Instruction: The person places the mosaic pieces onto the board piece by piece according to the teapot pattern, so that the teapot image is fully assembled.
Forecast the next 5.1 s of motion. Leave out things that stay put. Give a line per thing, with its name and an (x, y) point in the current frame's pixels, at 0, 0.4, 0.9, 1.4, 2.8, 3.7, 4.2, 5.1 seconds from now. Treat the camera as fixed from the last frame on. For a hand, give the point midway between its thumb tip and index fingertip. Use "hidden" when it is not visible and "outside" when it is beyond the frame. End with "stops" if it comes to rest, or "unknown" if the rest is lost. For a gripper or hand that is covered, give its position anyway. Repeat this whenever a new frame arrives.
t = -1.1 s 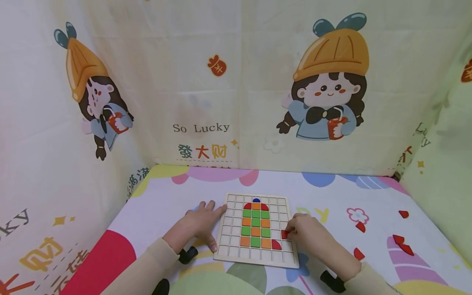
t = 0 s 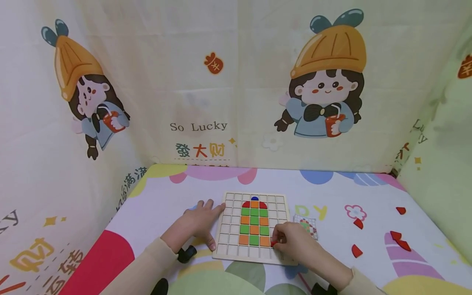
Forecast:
red quarter-circle mosaic piece: (274, 242) (269, 240) (273, 241) hidden (273, 237) (283, 228) stops
red quarter-circle mosaic piece: (356, 251) (356, 251) (356, 251) (356, 251) (356, 251) (350, 244) (346, 240) (310, 213)

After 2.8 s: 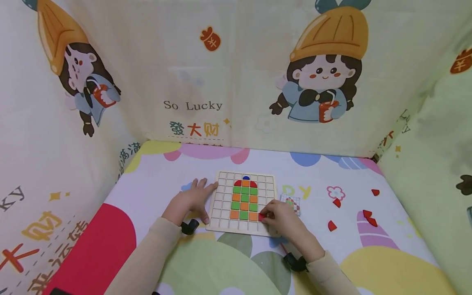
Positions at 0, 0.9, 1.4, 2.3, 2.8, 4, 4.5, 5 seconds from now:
red quarter-circle mosaic piece: (262, 216) (272, 209) stops
red quarter-circle mosaic piece: (332, 225) (329, 222) (327, 221) (297, 197) (275, 195) (272, 202) stops

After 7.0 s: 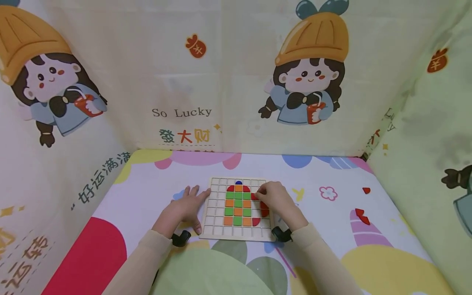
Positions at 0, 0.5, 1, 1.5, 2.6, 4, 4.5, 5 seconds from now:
red quarter-circle mosaic piece: (365, 220) (365, 220) hidden hidden (239, 213) (218, 216) (221, 208) (217, 205)
right hand: (256, 197) (306, 206) (360, 222) unknown

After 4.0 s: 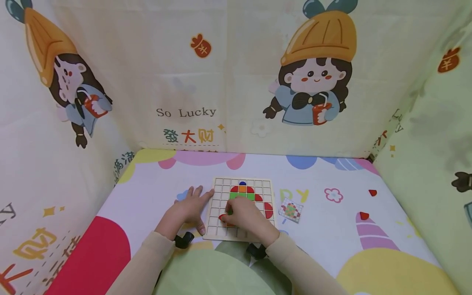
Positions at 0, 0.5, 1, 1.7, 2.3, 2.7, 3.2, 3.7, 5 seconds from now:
red quarter-circle mosaic piece: (222, 217) (225, 209) (221, 205) (222, 209) stops
red quarter-circle mosaic piece: (364, 216) (364, 216) (364, 216) (364, 216) (364, 216) (364, 216) (364, 216) hidden (355, 211)
right hand: (223, 222) (222, 215) (218, 207) (219, 209) (216, 214) (220, 211) (256, 205) (340, 213) (357, 219)

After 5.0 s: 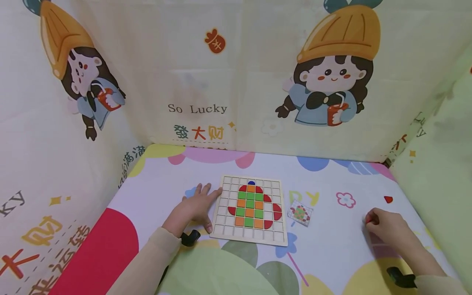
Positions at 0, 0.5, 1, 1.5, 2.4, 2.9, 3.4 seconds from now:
red quarter-circle mosaic piece: (369, 219) (342, 211) (338, 218) (334, 220) (272, 199) (236, 201) (231, 203)
right hand: (370, 227) (348, 217) (344, 217) (334, 226) (272, 201) (236, 200) (230, 202)

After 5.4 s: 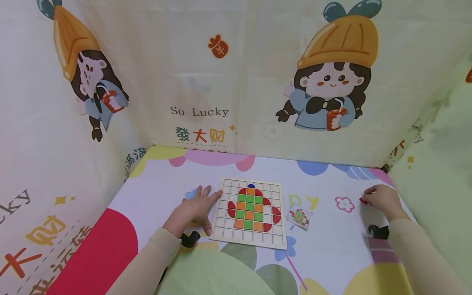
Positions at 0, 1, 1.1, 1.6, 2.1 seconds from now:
red quarter-circle mosaic piece: (364, 200) (243, 195) (238, 199) (223, 201) (223, 204)
right hand: (368, 199) (243, 196) (236, 198) (220, 201) (221, 205)

